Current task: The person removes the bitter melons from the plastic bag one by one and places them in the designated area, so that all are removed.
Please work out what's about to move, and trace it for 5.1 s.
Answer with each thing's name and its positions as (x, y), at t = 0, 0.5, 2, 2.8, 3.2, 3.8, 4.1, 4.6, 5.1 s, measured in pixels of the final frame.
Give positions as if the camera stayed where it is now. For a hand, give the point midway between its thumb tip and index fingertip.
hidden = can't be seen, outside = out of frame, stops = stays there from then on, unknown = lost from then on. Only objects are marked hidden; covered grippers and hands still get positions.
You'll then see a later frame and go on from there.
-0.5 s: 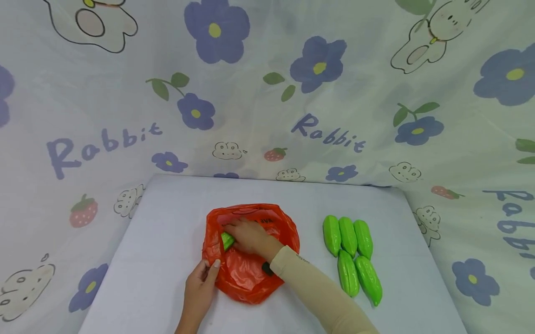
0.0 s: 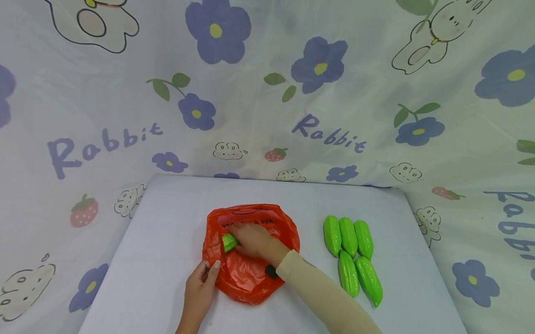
green bitter melon: (233, 241) (238, 243) (264, 235) (292, 240) (309, 248) (329, 260) (333, 268) (335, 271) (334, 274)
right hand: (220, 241) (224, 248) (261, 238) (287, 246) (305, 254) (324, 269) (329, 278) (333, 283) (331, 286)

